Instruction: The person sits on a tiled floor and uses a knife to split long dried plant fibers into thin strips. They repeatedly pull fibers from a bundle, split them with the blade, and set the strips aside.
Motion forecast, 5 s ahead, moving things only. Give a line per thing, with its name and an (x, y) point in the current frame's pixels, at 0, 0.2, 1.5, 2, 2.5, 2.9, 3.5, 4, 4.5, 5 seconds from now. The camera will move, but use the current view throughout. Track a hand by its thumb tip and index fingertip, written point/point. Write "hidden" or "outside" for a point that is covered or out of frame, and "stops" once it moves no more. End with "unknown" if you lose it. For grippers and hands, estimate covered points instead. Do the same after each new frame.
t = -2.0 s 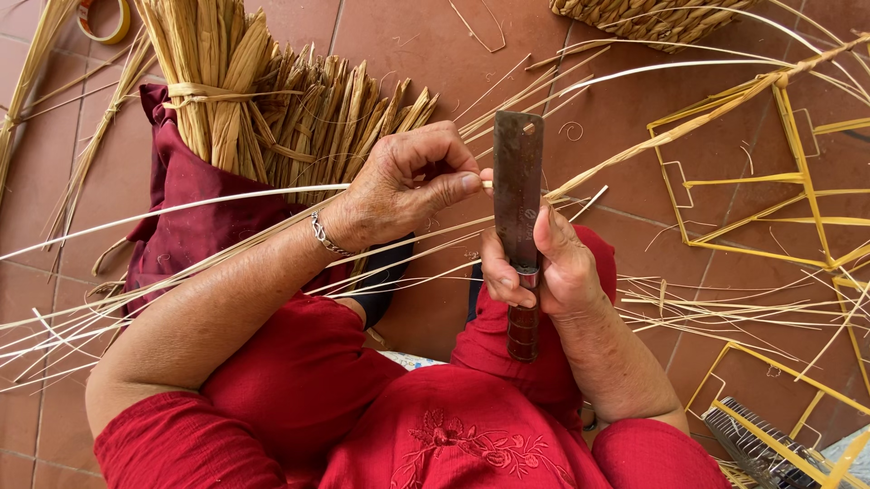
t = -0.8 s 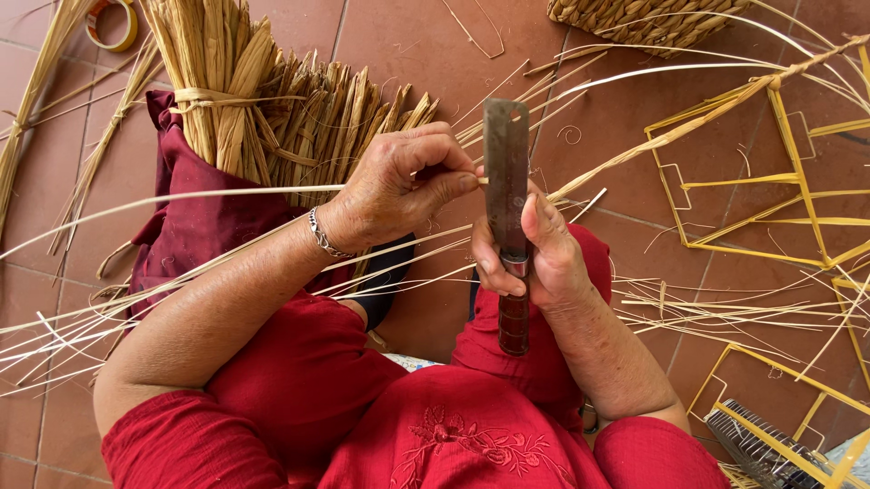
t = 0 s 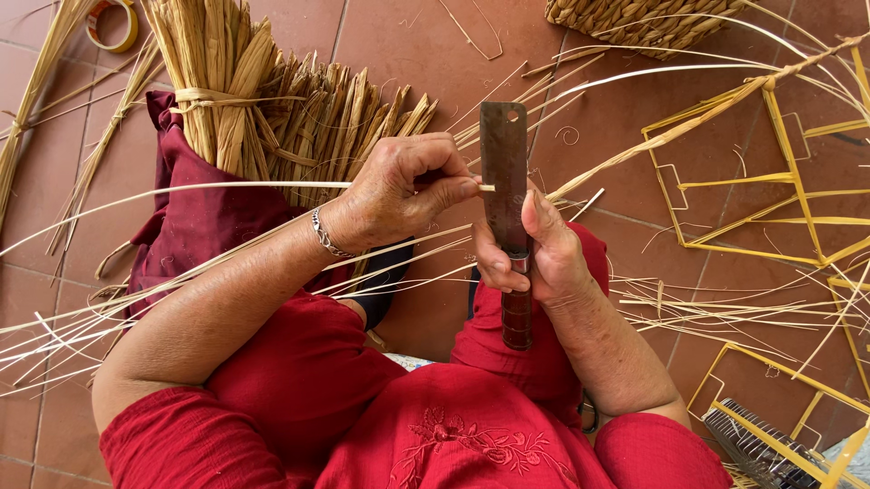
knife with wooden handle: (510, 227) (497, 234) (588, 390) outside (425, 349) (478, 302) (585, 307) (256, 472) (200, 407) (179, 435)
long pale fiber strip: (245, 183) (222, 206) (170, 403) outside (283, 342) (125, 334) (51, 348) outside outside (91, 408)
left hand: (476, 191)/(454, 186) (473, 201)/(457, 195) (534, 344)/(507, 293) outside (161, 371)/(147, 379) outside outside unknown
right hand: (539, 194)/(480, 179) (528, 207)/(474, 187) (645, 362)/(563, 333) outside/(514, 487) (444, 308)/(406, 293) (511, 262)/(461, 234) (666, 289)/(586, 240) (250, 416)/(222, 417) (173, 362)/(154, 354) (151, 394)/(154, 389)

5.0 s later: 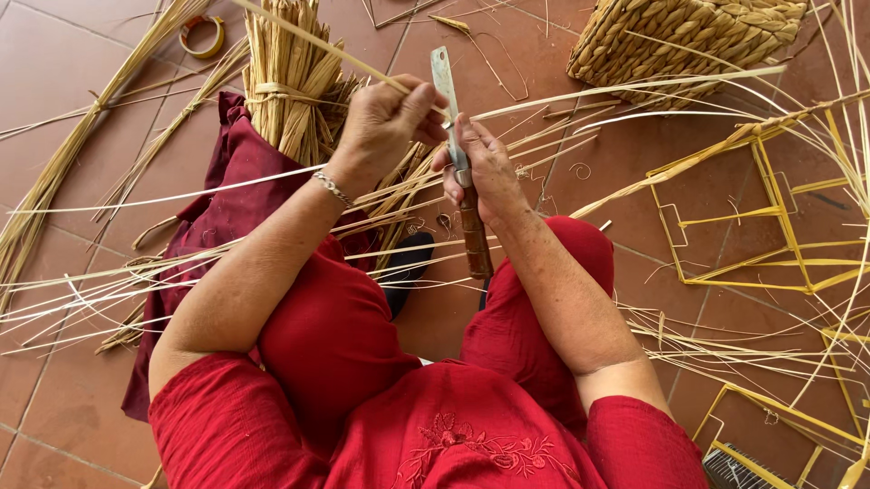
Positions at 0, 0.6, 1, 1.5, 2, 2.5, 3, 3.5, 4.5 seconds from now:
knife with wooden handle: (459, 163) (528, 118) (558, 107) (601, 100) (508, 115) (447, 154) (440, 164) (483, 141) (577, 105)
long pale fiber strip: (442, 114) (409, 95) (394, 95) (376, 80) (412, 88) (450, 102) (436, 117) (423, 118) (410, 116)
left hand: (429, 92)/(443, 106) (210, 109)/(240, 116) (117, 128)/(153, 135) outside/(9, 131) (44, 37)/(104, 35) (362, 57)/(342, 5) (415, 85)/(425, 87) (285, 121)/(301, 117) (153, 188)/(163, 178)
right hand: (469, 116)/(451, 131) (546, 70)/(519, 85) (582, 55)/(543, 70) (643, 55)/(595, 66) (536, 70)/(489, 82) (450, 114)/(422, 119) (448, 113)/(431, 133) (492, 95)/(475, 113) (607, 57)/(572, 65)

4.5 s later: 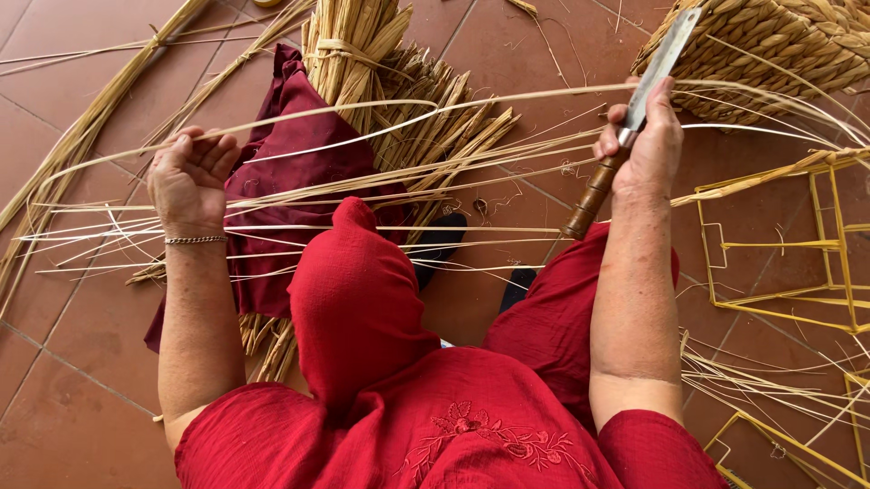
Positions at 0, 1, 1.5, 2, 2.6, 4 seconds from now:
knife with wooden handle: (632, 124) (488, 151) (476, 158) (497, 147) (507, 129) (482, 145)
long pale fiber strip: (455, 106) (462, 103) (482, 114) (452, 105) (445, 91) (506, 88)
left hand: (180, 135)/(191, 127) (394, 127)/(365, 42) (425, 83)/(448, 98) (351, 82)/(373, 93) (325, 68)/(348, 67) (525, 77)/(518, 60)
right hand: (677, 79)/(635, 81) (496, 102)/(477, 118) (482, 111)/(464, 123) (502, 95)/(485, 115) (527, 78)/(487, 88) (482, 94)/(457, 118)

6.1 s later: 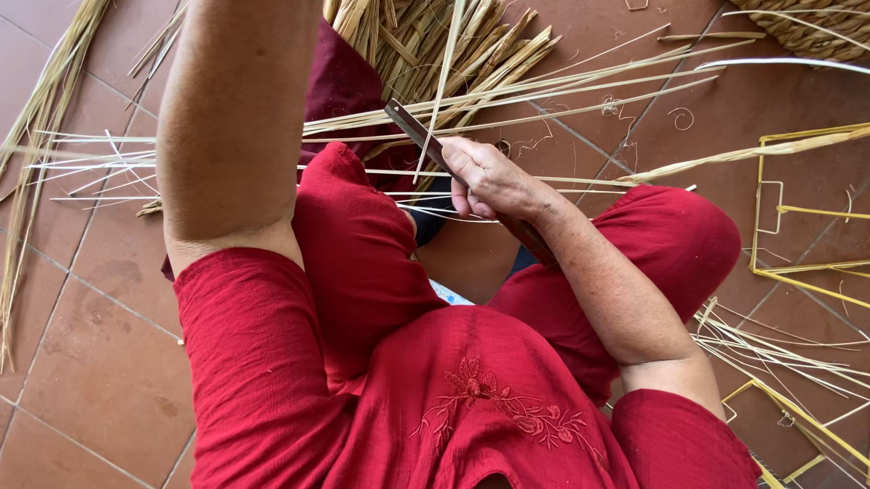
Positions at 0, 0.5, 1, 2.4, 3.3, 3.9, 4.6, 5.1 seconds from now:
knife with wooden handle: (455, 168) (449, 167) (519, 133) (547, 88) (725, 109) (830, 126) (704, 75) (820, 124)
long pale fiber strip: (443, 82) hidden hidden (571, 18) (590, 53) outside outside (674, 23)
right hand: (446, 150)/(428, 151) (443, 165)/(442, 165) (510, 125)/(490, 106) (542, 82)/(538, 25) (761, 88)/(757, 44) outside (731, 50)/outside outside

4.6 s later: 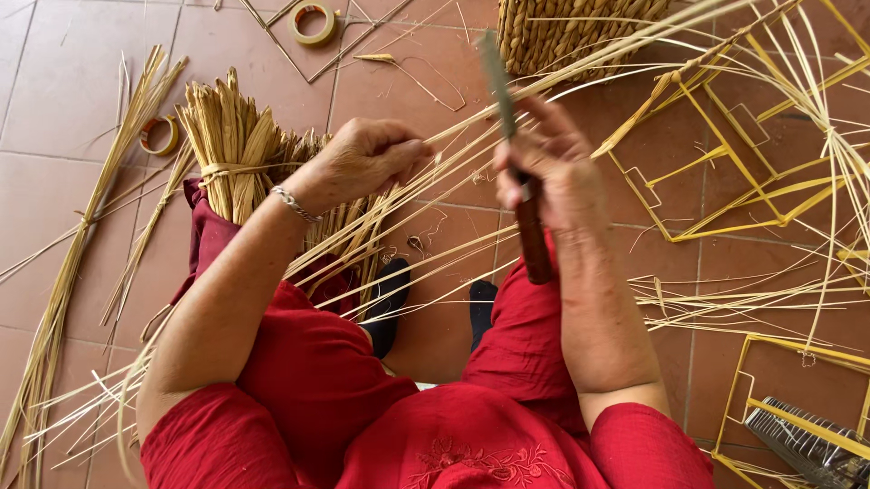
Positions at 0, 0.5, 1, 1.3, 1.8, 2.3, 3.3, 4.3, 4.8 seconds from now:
knife with wooden handle: (517, 156) (620, 146) (449, 203) (481, 178) (537, 147) (515, 155) (454, 196) (429, 210) (478, 174)
long pale fiber strip: (455, 129) (489, 134) (456, 141) (442, 155) (455, 144) (442, 149) (415, 171) (424, 157) (413, 159)
left hand: (417, 151)/(425, 155) (358, 185)/(363, 182) (415, 174)/(417, 174) (404, 187)/(402, 187) (378, 192)/(383, 192) (379, 192)/(382, 194) (377, 194)/(388, 200) (391, 191)/(393, 183) (335, 213)/(349, 221)
right hand: (519, 139)/(515, 97) (643, 103)/(646, 69) (440, 187)/(423, 160) (481, 160)/(468, 142) (537, 118)/(519, 95) (513, 132)/(499, 110) (453, 175)/(433, 156) (425, 191)/(403, 168) (481, 152)/(464, 131)

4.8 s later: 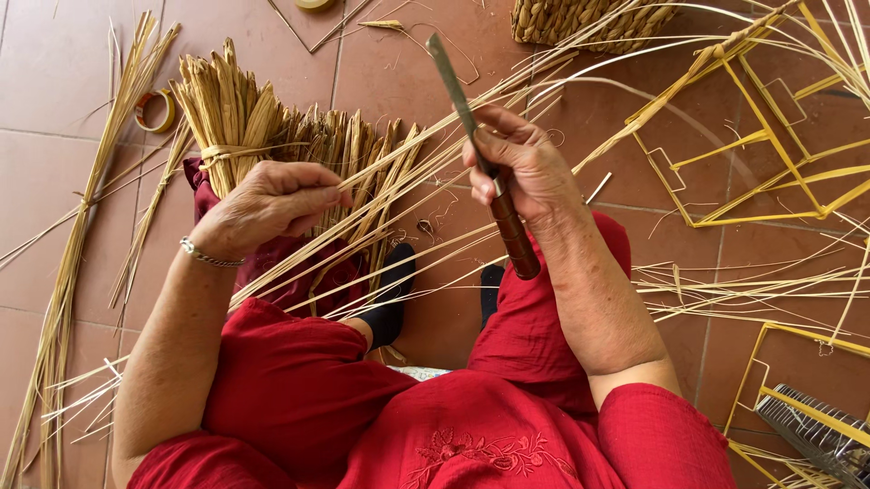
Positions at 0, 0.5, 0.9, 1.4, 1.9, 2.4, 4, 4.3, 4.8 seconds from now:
knife with wooden handle: (483, 156) (447, 177) (457, 167) (474, 156) (489, 145) (525, 126) (663, 201) (676, 205) (613, 187)
long pale fiber strip: (415, 140) (388, 158) (405, 153) (401, 137) (411, 135) (419, 131) (423, 191) (366, 190) (366, 190)
left hand: (334, 196)/(349, 203) (368, 185)/(368, 175) (376, 181)/(386, 183) (367, 177)/(376, 180) (344, 189)/(356, 194) (290, 199)/(302, 199) (353, 230)/(361, 235) (431, 245)/(432, 244) (405, 203)/(407, 184)
right hand: (486, 133)/(469, 109) (443, 157)/(432, 137) (450, 149)/(438, 135) (470, 135)/(453, 128) (488, 124)/(476, 124) (526, 102)/(511, 95) (741, 143)/(714, 179) (748, 155)/(729, 185) (650, 139)/(634, 159)

